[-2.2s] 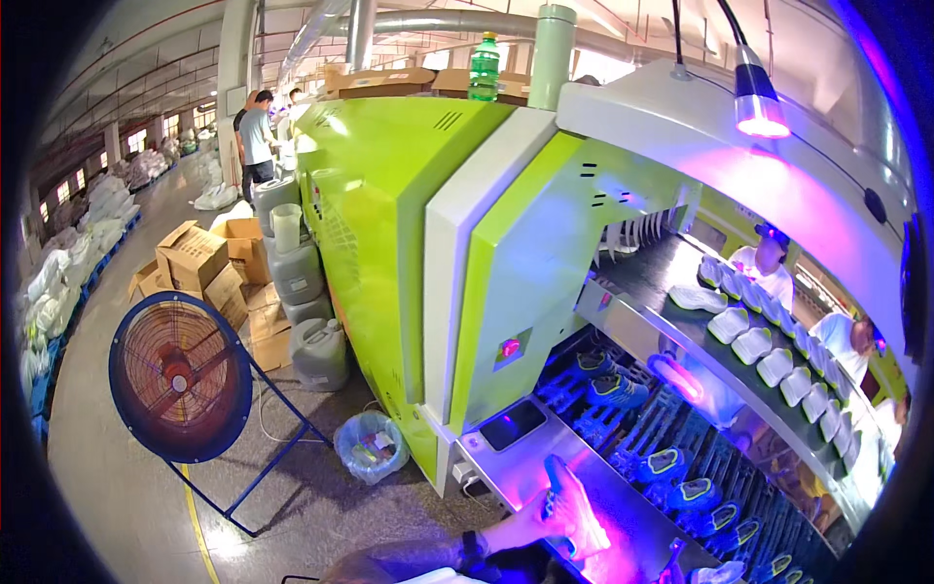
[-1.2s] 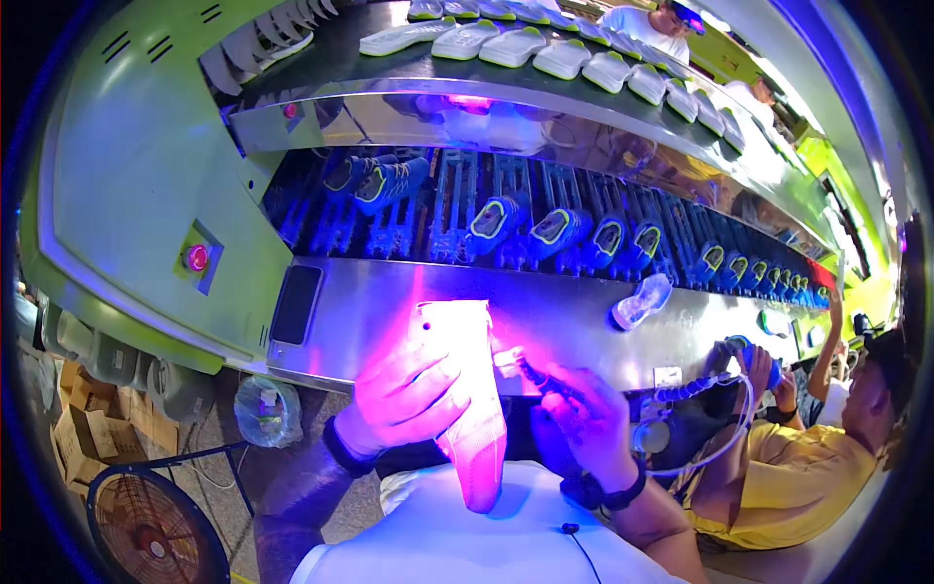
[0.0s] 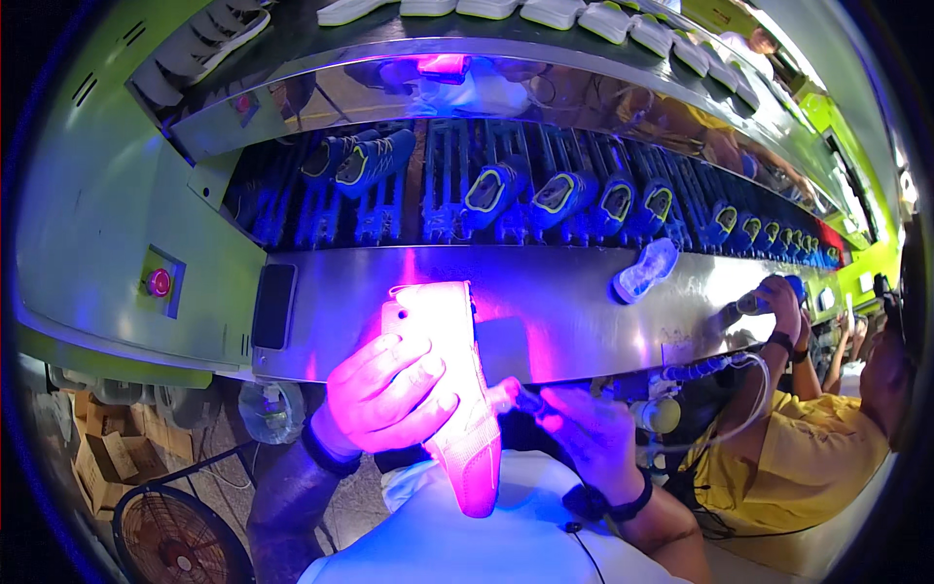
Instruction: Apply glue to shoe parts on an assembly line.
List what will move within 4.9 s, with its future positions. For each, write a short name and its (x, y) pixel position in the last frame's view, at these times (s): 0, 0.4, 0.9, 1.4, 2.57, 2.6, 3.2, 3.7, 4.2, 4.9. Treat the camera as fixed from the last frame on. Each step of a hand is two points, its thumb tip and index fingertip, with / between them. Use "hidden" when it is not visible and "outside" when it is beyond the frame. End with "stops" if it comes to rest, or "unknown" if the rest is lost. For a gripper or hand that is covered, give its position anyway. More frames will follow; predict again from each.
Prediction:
glue brush with hose: (528, 401) (510, 386) (505, 374) (506, 367) (486, 325) (487, 325) (488, 367) (462, 344) (469, 337) (447, 306)
blue shoe upper with green collar: (452, 394) (431, 379) (402, 342) (385, 320) (402, 340) (403, 340) (372, 319) (352, 300) (336, 291) (317, 286)
left hand: (427, 398)/(440, 396) (407, 383)/(419, 375) (397, 349)/(411, 318) (402, 344)/(394, 283) (421, 418)/(416, 349) (421, 417)/(417, 349) (410, 379)/(386, 299) (388, 341)/(364, 282) (354, 300)/(348, 278) (325, 293)/(347, 285)
right hand: (540, 425)/(542, 393) (528, 408)/(526, 373) (527, 403)/(526, 367) (522, 400)/(528, 367) (501, 356)/(502, 321) (502, 356)/(503, 322) (495, 389)/(498, 360) (484, 368)/(482, 336) (496, 364)/(489, 334) (484, 331)/(467, 300)

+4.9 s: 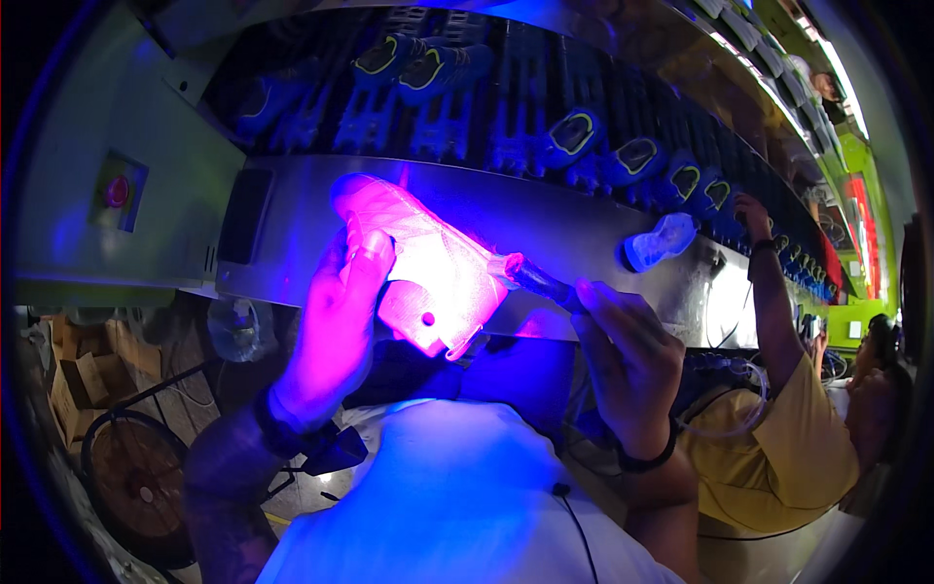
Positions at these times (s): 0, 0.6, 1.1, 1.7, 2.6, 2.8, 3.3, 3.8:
glue brush with hose: (543, 283) (536, 288) (518, 299) (481, 321) (557, 256) (549, 250) (546, 253) (510, 252)
blue shoe upper with green collar: (426, 266) (429, 287) (421, 316) (403, 348) (524, 104) (510, 109) stops
blue shoe upper with green collar: (442, 70) (442, 70) (442, 70) (442, 70) (442, 70) (442, 58) (418, 97) (418, 97)
blue shoe upper with green collar: (388, 57) (388, 57) (388, 57) (388, 57) (388, 57) (388, 57) (334, 102) (262, 180)
left hand: (371, 239)/(394, 225) (355, 257)/(413, 272) (367, 303)/(435, 330) (372, 340)/(394, 375) (510, 114)/(498, 71) (456, 80)/(453, 55) (455, 121)/(446, 88) (282, 224)/(269, 177)
right hand: (582, 323)/(579, 286) (586, 320)/(579, 287) (561, 316)/(555, 292) (501, 347)/(502, 316) (554, 279)/(562, 260) (548, 278)/(557, 255) (541, 275)/(553, 251) (512, 277)/(522, 241)

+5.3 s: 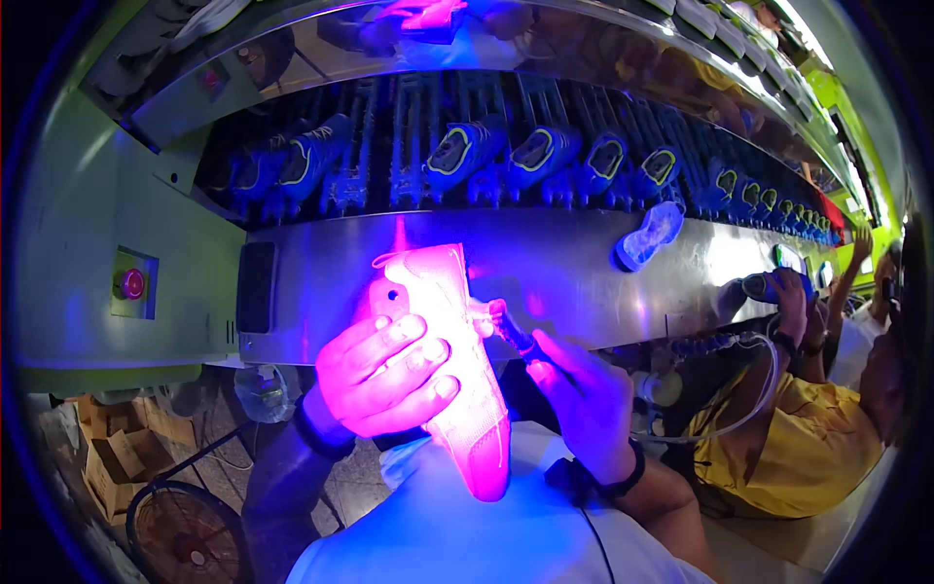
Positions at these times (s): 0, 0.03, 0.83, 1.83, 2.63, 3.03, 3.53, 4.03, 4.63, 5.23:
glue brush with hose: (514, 333) (512, 337) (513, 374) (511, 342) (485, 319) (482, 340) (459, 320) (455, 354) (436, 324) (415, 336)
blue shoe upper with green collar: (450, 365) (447, 366) (425, 363) (400, 318) (412, 355) (393, 348) (368, 356) (330, 320) (332, 329) (350, 365)
left hand: (428, 379)/(448, 380) (427, 377)/(446, 378) (399, 358)/(412, 354) (384, 340)/(381, 277) (413, 433)/(396, 346) (406, 418)/(396, 335) (384, 411)/(352, 310) (331, 323)/(315, 271) (299, 302)/(347, 298) (315, 345)/(371, 372)
right hand: (533, 371)/(538, 334) (531, 376)/(537, 338) (534, 401)/(532, 363) (537, 373)/(539, 343) (501, 351)/(504, 312) (493, 373)/(497, 337) (479, 355)/(482, 319) (483, 384)/(476, 350) (484, 342)/(459, 313) (466, 347)/(444, 326)

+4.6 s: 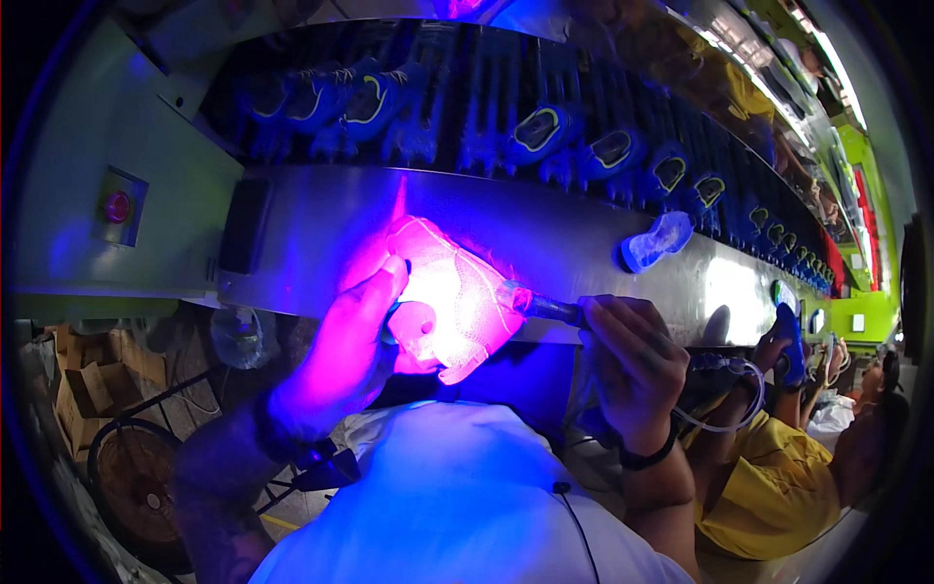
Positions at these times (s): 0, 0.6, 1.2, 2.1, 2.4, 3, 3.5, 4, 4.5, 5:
glue brush with hose: (549, 308) (528, 318) (496, 331) (563, 267) (565, 263) (559, 262) (530, 257) (457, 321) (460, 267) (435, 349)
blue shoe upper with green collar: (445, 299) (436, 340) (400, 350) (502, 103) (488, 118) stops
blue shoe upper with green collar: (374, 99) (374, 99) (374, 99) (374, 99) (386, 82) (429, 96) stops
blue shoe upper with green collar: (314, 101) (314, 101) (314, 101) (314, 101) (314, 101) (332, 83) (335, 180) (323, 349) (336, 352) (334, 324)
left hand: (382, 258)/(429, 262) (377, 309)/(440, 347) (358, 345)/(410, 365) (487, 138)/(474, 96) (405, 104)/(391, 69) (368, 99)/(362, 76) (352, 216)/(309, 144) (336, 322)/(310, 307) (332, 357)/(345, 376) (330, 325)/(326, 335)
right hand: (589, 333)/(586, 303) (572, 336)/(569, 313) (517, 349)/(517, 327) (562, 279)/(565, 264) (566, 275)/(566, 260) (563, 273)/(564, 261) (533, 275)/(542, 251) (456, 361)/(462, 316) (476, 306)/(481, 262) (449, 373)/(455, 334)

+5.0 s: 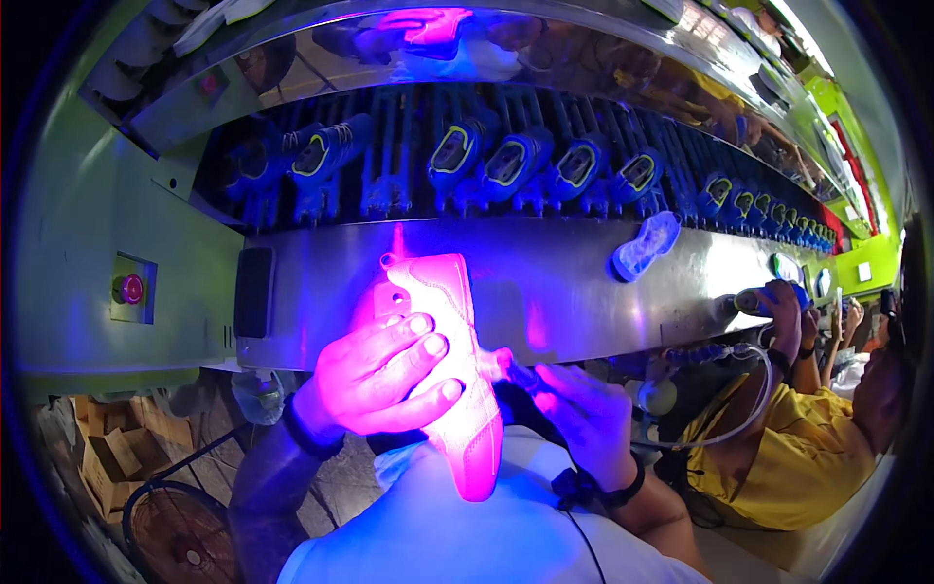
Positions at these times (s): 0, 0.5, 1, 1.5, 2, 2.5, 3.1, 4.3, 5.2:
glue brush with hose: (522, 378) (524, 373) (522, 371) (518, 342) (515, 332) (493, 333) (476, 320) (459, 319) (438, 331)
blue shoe upper with green collar: (450, 372) (444, 365) (429, 329) (423, 312) (425, 349) (420, 340) (403, 349) (379, 320) (374, 358)
left hand: (429, 373)/(444, 383) (418, 363)/(442, 366) (404, 338)/(413, 291) (401, 336)/(401, 269) (421, 400)/(415, 323) (427, 409)/(417, 328) (407, 401)/(376, 301) (324, 293)/(375, 302) (336, 356)/(381, 377)
right hand: (536, 396)/(539, 362) (542, 393)/(542, 357) (539, 402)/(538, 365) (541, 370)/(549, 338) (526, 357)/(525, 327) (506, 363)/(507, 328) (492, 350)/(495, 317) (498, 339)/(488, 313) (454, 349)/(450, 323)

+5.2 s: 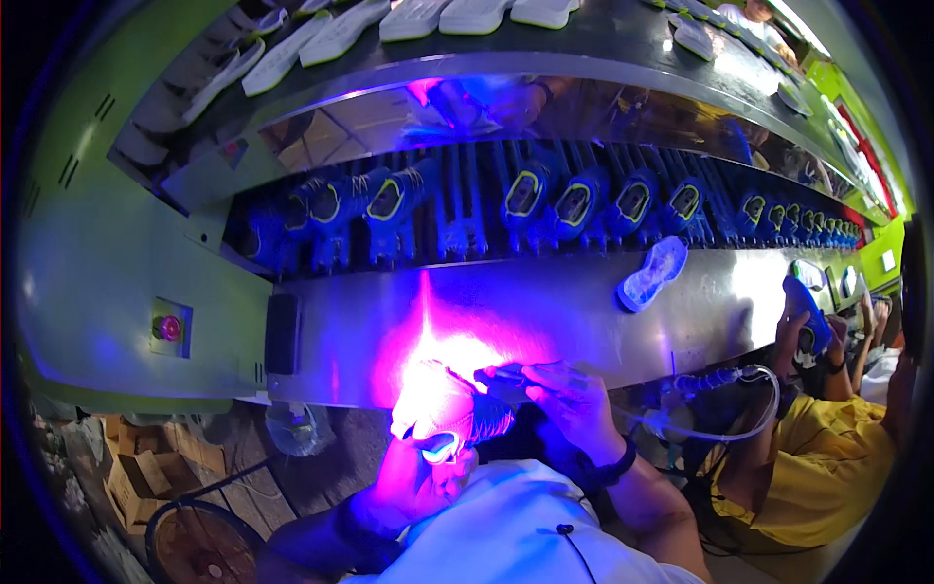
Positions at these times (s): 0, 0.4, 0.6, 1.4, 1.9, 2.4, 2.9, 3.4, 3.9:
glue brush with hose: (514, 380) (559, 323) (571, 327) (571, 321) (567, 326) (461, 374) (476, 357) (461, 417) (460, 416)
blue shoe upper with green collar: (450, 409) (432, 286) (468, 196) (425, 207) stops
blue shoe upper with green collar: (397, 196) (397, 196) (397, 196) (413, 205) (366, 210) (386, 405) (396, 438) (388, 429) (387, 425)
left hand: (409, 409)/(459, 428) (418, 270)/(420, 247) (483, 198)/(464, 163) (448, 210)/(427, 193) (369, 245)/(334, 199) (406, 407)/(356, 381) (387, 449)/(390, 458) (373, 429)/(368, 439) (371, 426)/(373, 431)
right hand: (530, 396)/(526, 371) (563, 335)/(562, 317) (571, 340)/(571, 322) (574, 331)/(576, 317) (570, 341)/(572, 325) (468, 402)/(468, 370) (491, 381)/(492, 345) (474, 444)/(475, 411) (481, 436)/(478, 402)

